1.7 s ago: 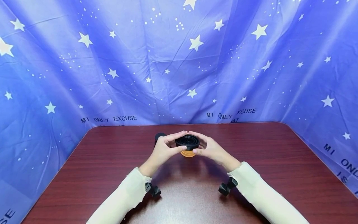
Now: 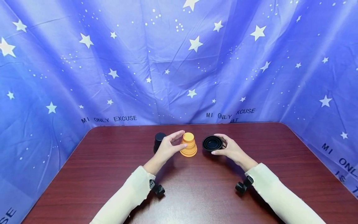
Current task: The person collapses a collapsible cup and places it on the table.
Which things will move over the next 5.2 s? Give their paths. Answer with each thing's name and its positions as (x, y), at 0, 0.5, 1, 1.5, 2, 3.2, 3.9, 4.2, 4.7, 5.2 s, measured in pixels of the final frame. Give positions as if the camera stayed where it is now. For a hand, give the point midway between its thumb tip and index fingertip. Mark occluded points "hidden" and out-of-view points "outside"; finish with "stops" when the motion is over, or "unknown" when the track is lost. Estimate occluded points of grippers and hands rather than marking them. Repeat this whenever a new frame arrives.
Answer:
black collapsible cup: (213, 144) (217, 145) stops
orange collapsible cup: (189, 145) (189, 145) (189, 145) (189, 145) (189, 144) (185, 148) (186, 149) (187, 147) (190, 146) (188, 154)
right hand: (216, 144) (220, 145) (222, 146) (223, 146) (223, 146) (208, 146) (196, 146) (196, 145) (199, 143) (196, 147)

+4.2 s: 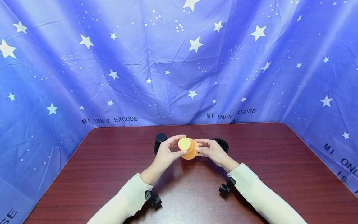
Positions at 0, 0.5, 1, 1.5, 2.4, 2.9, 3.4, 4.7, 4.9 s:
orange collapsible cup: (187, 148) (190, 146) (187, 154) (189, 155) (190, 152) (193, 145) (195, 144) (191, 154) (191, 152)
right hand: (197, 146) (200, 144) (197, 148) (196, 147) (195, 144) (198, 138) (201, 137) (191, 147) (192, 146)

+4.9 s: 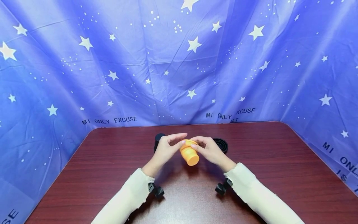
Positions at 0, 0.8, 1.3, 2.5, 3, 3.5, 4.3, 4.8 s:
orange collapsible cup: (190, 152) (191, 146) (191, 147) (189, 152) (190, 145) (190, 146) (192, 152) (193, 144)
right hand: (191, 145) (197, 139) (197, 139) (194, 146) (199, 140) (197, 141) (194, 146) (199, 139)

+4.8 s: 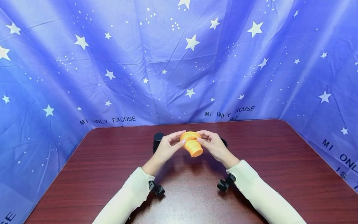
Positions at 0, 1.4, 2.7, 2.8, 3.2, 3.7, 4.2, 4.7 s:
orange collapsible cup: (192, 143) (191, 151) (191, 145) stops
right hand: (198, 138) (193, 145) (197, 139) stops

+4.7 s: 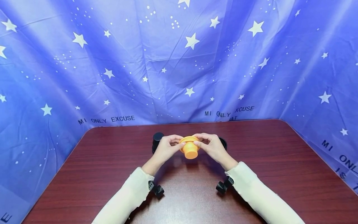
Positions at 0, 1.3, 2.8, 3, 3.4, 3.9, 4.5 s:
left hand: (188, 143) (188, 142) (188, 138) (187, 136) (189, 140) (190, 143) (189, 139)
right hand: (195, 141) (194, 141) (199, 138) (198, 138) (193, 145) (191, 148) (195, 142)

